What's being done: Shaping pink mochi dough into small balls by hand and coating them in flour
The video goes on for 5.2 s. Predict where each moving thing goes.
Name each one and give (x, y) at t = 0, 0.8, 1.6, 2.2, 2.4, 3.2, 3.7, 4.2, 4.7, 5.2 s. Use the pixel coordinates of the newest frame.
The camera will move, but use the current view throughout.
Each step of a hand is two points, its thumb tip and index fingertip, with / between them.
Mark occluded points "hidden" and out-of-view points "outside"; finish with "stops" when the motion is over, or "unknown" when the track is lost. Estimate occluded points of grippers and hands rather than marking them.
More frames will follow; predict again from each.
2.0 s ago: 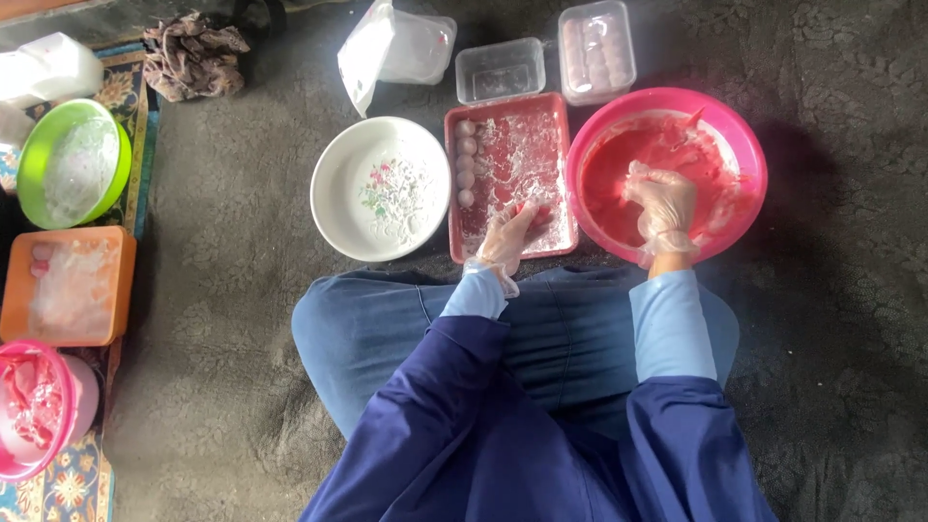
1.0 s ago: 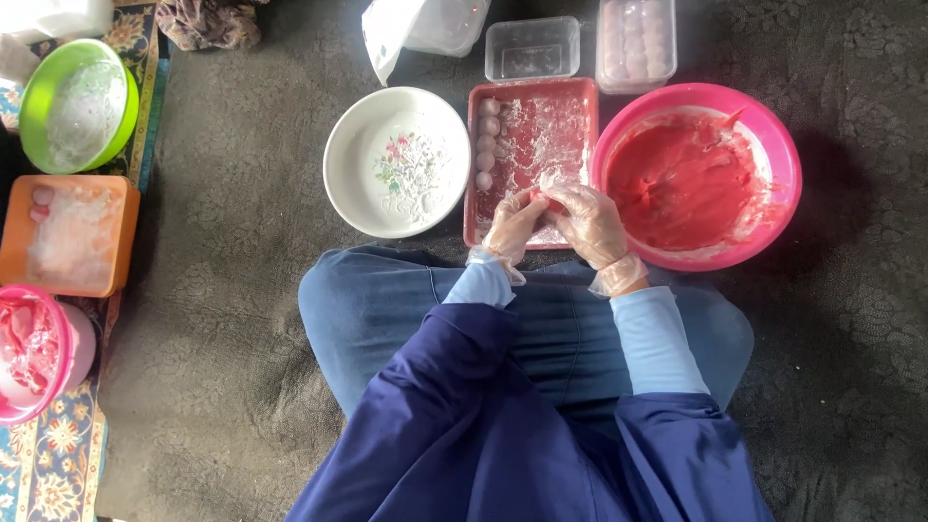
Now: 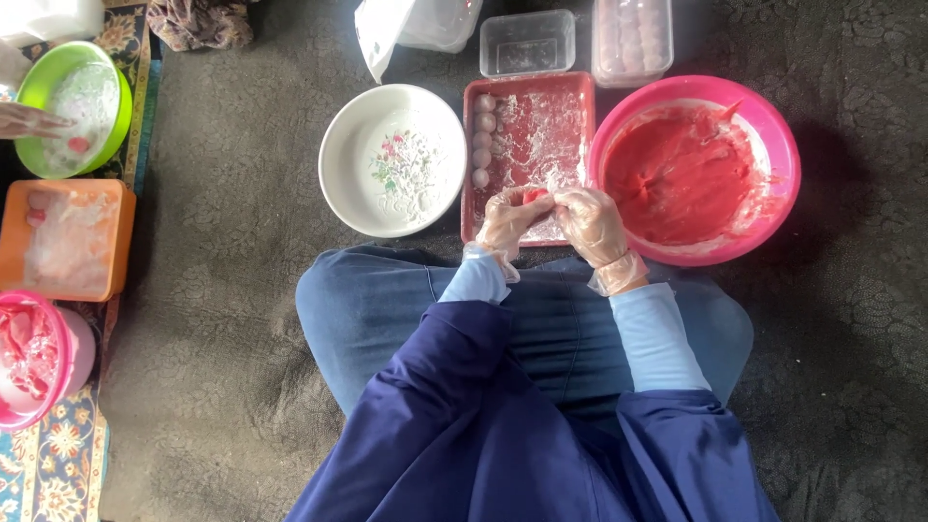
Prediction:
small piece of pink mochi dough: (535, 196) (522, 192) (509, 214) (526, 209) (528, 205) (507, 207) (504, 211) (522, 221) (528, 210) (532, 201)
left hand: (558, 196)/(548, 192) (535, 190)/(533, 184) (513, 227)/(510, 207) (504, 214)/(503, 204) (500, 212)/(499, 201) (511, 209)/(510, 192) (516, 210)/(517, 199) (515, 216)/(516, 208) (503, 207)/(505, 200) (509, 206)/(509, 196)
right hand: (555, 204)/(552, 199) (660, 164)/(660, 156) (504, 225)/(509, 210) (538, 209)/(542, 199) (550, 204)/(555, 192) (519, 221)/(516, 194) (503, 230)/(515, 186) (520, 225)/(528, 212) (556, 204)/(567, 195) (546, 208)/(551, 189)

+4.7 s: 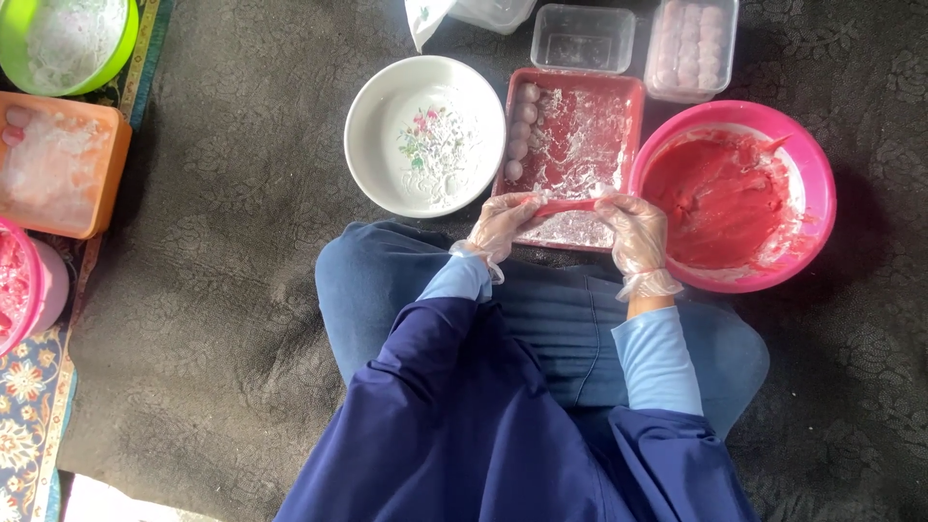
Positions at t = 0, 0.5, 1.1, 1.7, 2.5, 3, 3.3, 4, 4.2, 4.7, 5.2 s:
small piece of pink mochi dough: (566, 206) (574, 199) (561, 210) (564, 212) (573, 204) (549, 193) (562, 204) (571, 208) (573, 206) (580, 202) (547, 199)
left hand: (541, 199)/(541, 191) (550, 200)/(547, 188) (559, 204)/(555, 195) (548, 204)/(545, 199) (546, 197)/(541, 193) (562, 200)/(549, 178) (560, 199)/(557, 186) (554, 202)/(551, 194) (555, 198)/(551, 191) (546, 194)/(545, 188) (559, 205)/(550, 187)
right hand: (596, 204)/(609, 197) (591, 208)/(598, 190) (555, 223)/(566, 187) (573, 216)/(581, 205) (603, 204)/(611, 194) (552, 231)/(568, 177) (555, 214)/(567, 185) (583, 211)/(591, 202) (592, 209)/(601, 198) (617, 204)/(625, 195) (555, 234)/(559, 183)

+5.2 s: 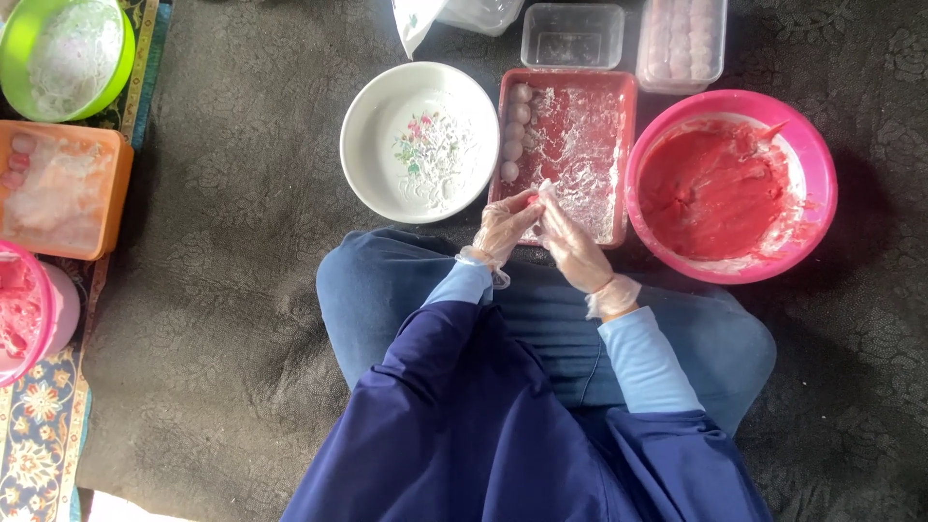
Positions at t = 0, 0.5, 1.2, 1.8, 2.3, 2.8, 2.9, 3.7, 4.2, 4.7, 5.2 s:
small piece of pink mochi dough: (535, 200) (549, 207) (564, 205) (573, 201) (550, 203) (550, 204) (557, 203) (565, 202) (565, 198) (537, 202) (555, 206)
right hand: (545, 234)/(544, 184) (551, 218)/(550, 201) (581, 206)/(587, 196) (614, 197)/(623, 186) (561, 217)/(559, 180) (565, 207)/(578, 171) (550, 213)/(558, 186) (596, 202)/(602, 192) (580, 202)/(586, 182) (558, 222)/(558, 199) (548, 216)/(550, 196)

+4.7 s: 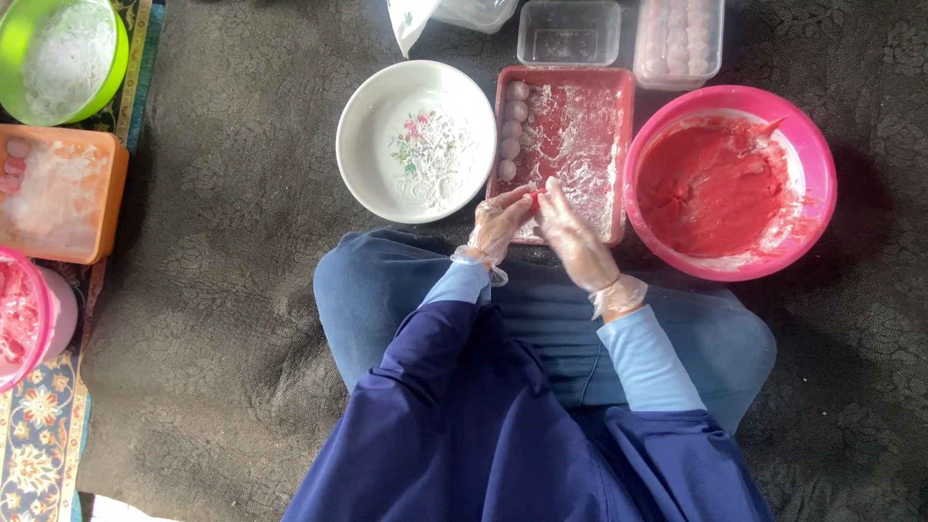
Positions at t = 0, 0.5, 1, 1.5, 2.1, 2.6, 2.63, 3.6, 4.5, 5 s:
small piece of pink mochi dough: (536, 200) (555, 204) (555, 203) (564, 196) (553, 193) (547, 200) (547, 202) (564, 202) (555, 193) (557, 196)
right hand: (558, 220)/(558, 197) (548, 214)/(549, 194) (571, 205)/(576, 194) (596, 199)/(605, 188) (568, 208)/(569, 170) (558, 203)/(568, 172) (554, 204)/(567, 172) (589, 203)/(598, 190) (565, 213)/(562, 170) (547, 207)/(556, 178)

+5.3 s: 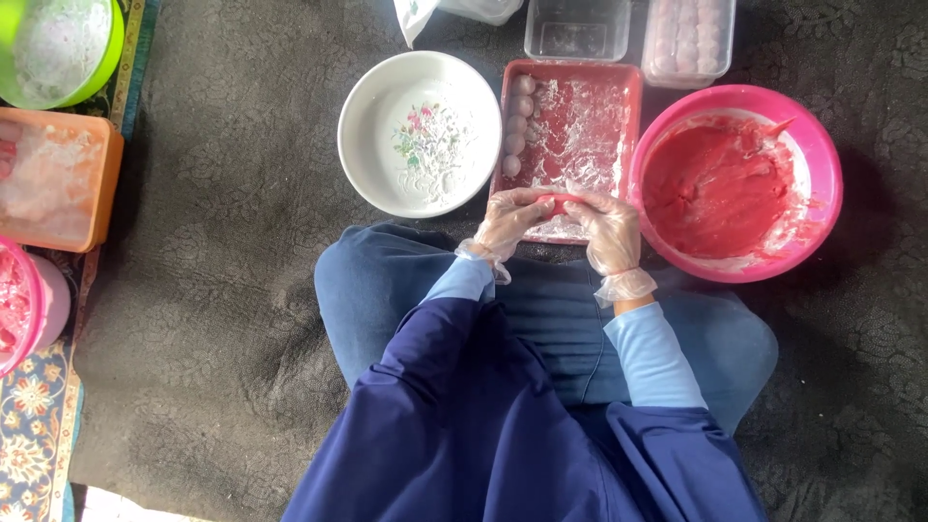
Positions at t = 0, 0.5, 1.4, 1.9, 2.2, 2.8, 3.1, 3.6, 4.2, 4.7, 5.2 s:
small piece of pink mochi dough: (560, 203) (572, 199) (543, 188) (560, 201) (564, 206) (576, 203) (572, 199) (539, 192) (528, 202) (509, 207) (516, 204)
left hand: (560, 202)/(555, 189) (545, 199)/(543, 189) (553, 188)/(541, 178) (561, 203)/(560, 190) (555, 206)/(551, 193) (551, 200)/(545, 192) (545, 194)/(542, 186) (546, 192)/(546, 180) (523, 180)/(538, 170) (461, 179)/(503, 143) (461, 189)/(522, 166)
right hand: (562, 209)/(567, 193) (596, 199)/(605, 185) (554, 227)/(557, 187) (555, 211)/(555, 188) (571, 211)/(575, 194) (604, 198)/(614, 189) (596, 195)/(607, 182) (543, 227)/(542, 184) (525, 216)/(535, 172) (502, 222)/(514, 164) (486, 278)/(502, 211)

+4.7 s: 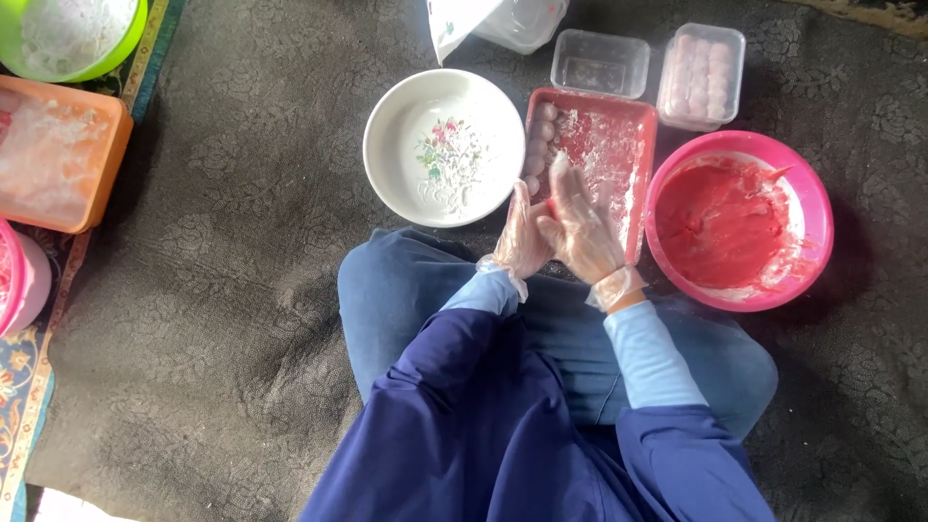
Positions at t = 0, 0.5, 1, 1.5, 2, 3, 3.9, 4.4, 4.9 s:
small piece of pink mochi dough: (551, 209) (556, 207) (560, 206) (557, 212) (555, 218) (553, 223) hidden hidden (570, 203)
left hand: (517, 176)/(552, 150) (494, 192)/(551, 177) (507, 178)/(569, 172) (516, 180)/(574, 170) (501, 180)/(566, 171) (502, 180)/(562, 173) (515, 182)/(567, 162) (506, 183)/(575, 172) (506, 180)/(577, 171)
right hand: (540, 224)/(557, 171) (522, 274)/(545, 212) (542, 234)/(571, 165) (523, 273)/(542, 202) (540, 265)/(571, 198) (530, 288)/(561, 213) (545, 213)/(578, 146) (520, 289)/(545, 214) (548, 241)/(581, 177)

